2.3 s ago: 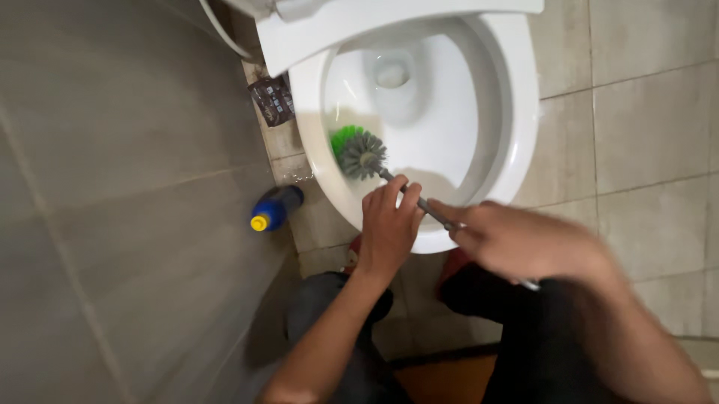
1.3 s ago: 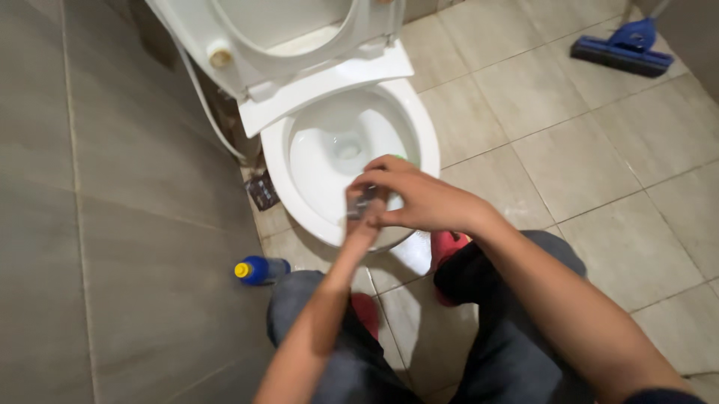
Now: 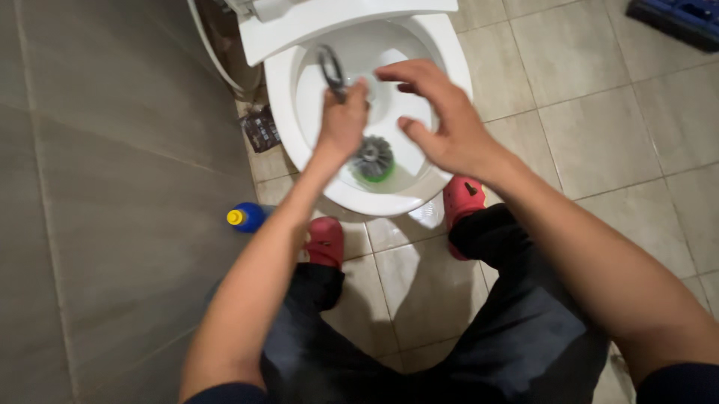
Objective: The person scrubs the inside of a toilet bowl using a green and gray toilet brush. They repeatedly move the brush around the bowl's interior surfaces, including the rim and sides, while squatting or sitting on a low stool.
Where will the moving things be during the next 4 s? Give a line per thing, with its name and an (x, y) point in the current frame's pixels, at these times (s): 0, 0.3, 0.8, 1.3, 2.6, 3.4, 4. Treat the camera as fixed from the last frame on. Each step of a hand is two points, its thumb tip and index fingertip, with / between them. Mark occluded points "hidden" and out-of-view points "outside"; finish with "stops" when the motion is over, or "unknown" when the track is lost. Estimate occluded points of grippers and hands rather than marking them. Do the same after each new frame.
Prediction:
green and gray toilet brush: (354, 121) (388, 125) (422, 138) (444, 148) (352, 130) (371, 158) (421, 178)
left hand: (365, 83)/(367, 115) (418, 112)/(415, 120) (437, 155)/(433, 125) (461, 161)/(463, 159) (318, 132)/(297, 112) (380, 169)/(388, 161) (413, 173)/(408, 140)
right hand: (407, 120)/(384, 72) (380, 123)/(389, 86) (454, 126)/(477, 162) (479, 184)/(473, 155) (380, 153)/(372, 142) (395, 177)/(386, 186) (442, 146)/(447, 171)

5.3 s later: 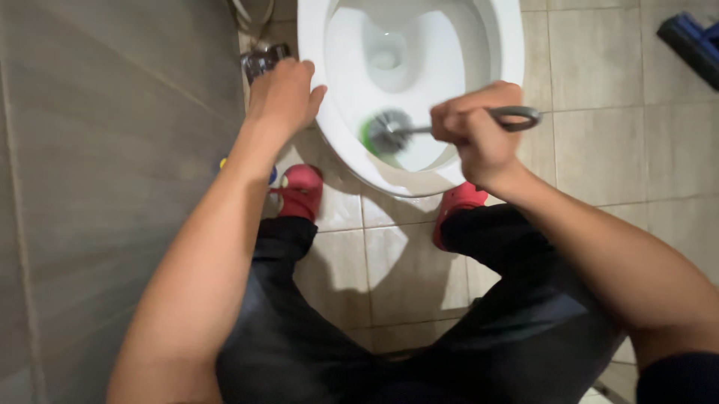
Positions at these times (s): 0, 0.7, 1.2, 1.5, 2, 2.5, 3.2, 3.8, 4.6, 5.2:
green and gray toilet brush: (433, 128) (450, 77) (445, 73) (431, 112) (443, 110) (451, 104) (414, 120) (427, 118) (464, 119) (472, 121)
left hand: (323, 90)/(307, 81) (331, 99)/(313, 79) (331, 99)/(314, 77) (331, 99)/(314, 76) (334, 100)/(317, 75) (337, 103)/(319, 76) (333, 107)/(320, 77) stops
right hand: (473, 97)/(471, 128) (520, 31)/(504, 61) (477, 52)/(479, 85) (507, 57)/(507, 100) (525, 59)/(544, 102) (531, 68)/(529, 108) (489, 99)/(492, 139) (463, 114)/(460, 140) (467, 117)/(467, 145) (488, 125)/(475, 141)

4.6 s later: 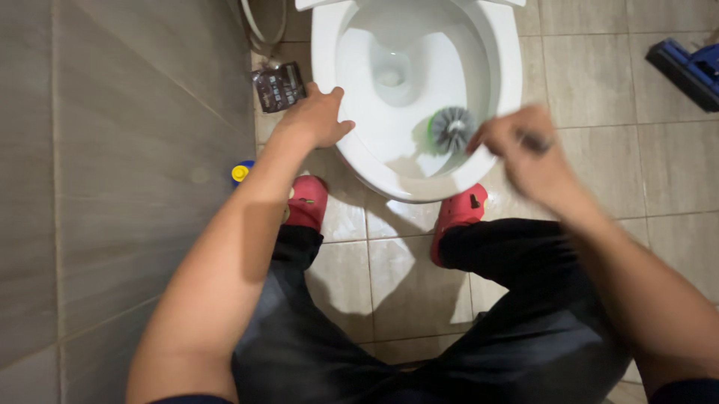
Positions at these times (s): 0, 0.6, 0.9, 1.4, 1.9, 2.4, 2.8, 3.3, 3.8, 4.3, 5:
green and gray toilet brush: (477, 135) (485, 136) (452, 135) (447, 144) (435, 147) (447, 145) (476, 126) (482, 120) (473, 121) (468, 120) (472, 145)
left hand: (350, 125)/(337, 95) (349, 124)/(335, 96) (349, 124)/(335, 96) (352, 126)/(339, 97) (350, 125)/(336, 96) (350, 125)/(336, 94) (351, 126)/(338, 85) (350, 129)/(338, 88) (350, 130)/(337, 85) stops
right hand: (481, 133)/(480, 159) (500, 141)/(488, 155) (462, 160)/(461, 169) (455, 174)/(457, 183) (445, 185)/(453, 187) (459, 161)/(463, 172) (484, 145)/(474, 156) (482, 129)/(481, 148) (489, 118)/(489, 144) (485, 127)/(472, 141) (502, 142)/(484, 157)

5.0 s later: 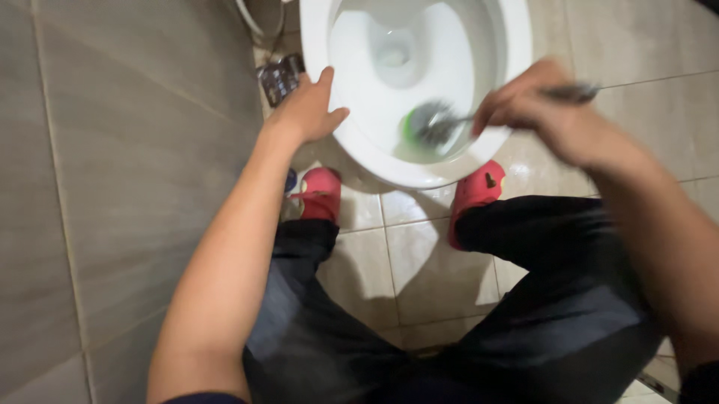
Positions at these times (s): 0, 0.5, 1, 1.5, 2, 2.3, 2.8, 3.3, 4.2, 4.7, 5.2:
green and gray toilet brush: (472, 117) (484, 94) (495, 82) (486, 83) (477, 93) (434, 146) (448, 142) (459, 121) (483, 99) (471, 110) (462, 97)
left hand: (345, 113)/(328, 67) (342, 110)/(326, 64) (342, 110)/(327, 64) (341, 110)/(325, 65) (341, 109)/(325, 63) (342, 109)/(326, 66) (342, 109)/(328, 68) (344, 110)/(329, 69) (341, 113)/(327, 70) (340, 120)/(326, 73) (337, 134)/(328, 83)
right hand: (504, 110)/(486, 129) (495, 87)/(485, 110) (491, 80)/(480, 109) (467, 95)/(461, 109) (459, 106)/(460, 119) (437, 163)/(445, 169) (444, 158)/(454, 161) (454, 131)/(457, 143) (488, 98)/(471, 121) (473, 103)/(459, 127) (459, 97)/(448, 118)

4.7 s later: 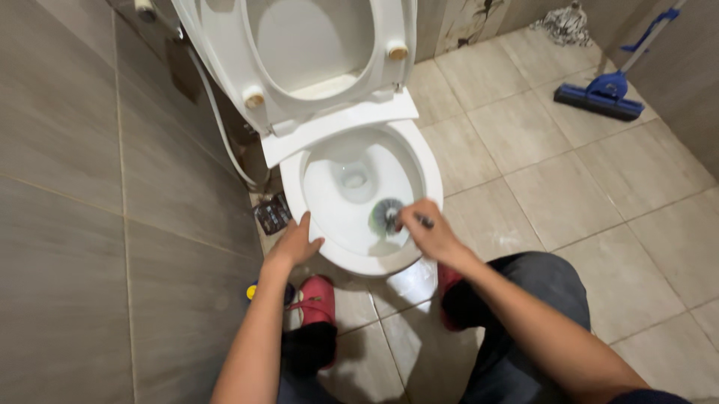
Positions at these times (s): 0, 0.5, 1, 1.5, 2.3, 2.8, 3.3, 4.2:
green and gray toilet brush: (400, 219) (391, 213) (394, 226) (395, 216) (372, 222) (367, 228) (365, 230) (382, 201)
left hand: (322, 241)/(306, 210) (322, 251)/(308, 217) (326, 254)/(314, 215) (329, 254)/(316, 215) (331, 255)/(318, 217) (330, 256)/(316, 217) (332, 257)/(316, 221) (340, 256)/(321, 221)
right hand: (399, 215)/(397, 231) (388, 214)/(387, 228) (392, 221)/(391, 238) (393, 212)/(398, 229) (382, 217)/(386, 237) (382, 225)/(390, 240) (380, 231)/(384, 244) (394, 196)/(404, 216)

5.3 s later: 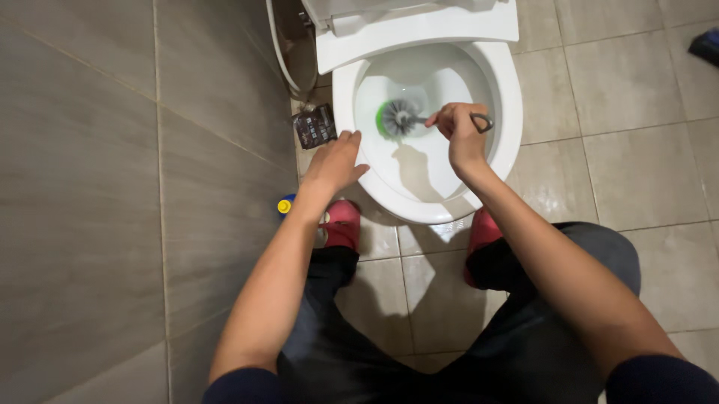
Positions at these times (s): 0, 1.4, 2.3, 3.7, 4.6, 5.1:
green and gray toilet brush: (426, 120) (419, 125) (408, 113) (394, 128) (389, 153) (422, 113)
left hand: (367, 168)/(361, 131) (376, 152)/(376, 127) (341, 175)/(330, 134) (346, 174)/(333, 135) (343, 170)/(333, 136) (350, 167)/(341, 144)
right hand: (452, 107)/(454, 140) (451, 150)/(436, 140) (429, 138)/(420, 130) (416, 160)/(410, 153) (416, 181)/(408, 172) (440, 137)/(435, 129)

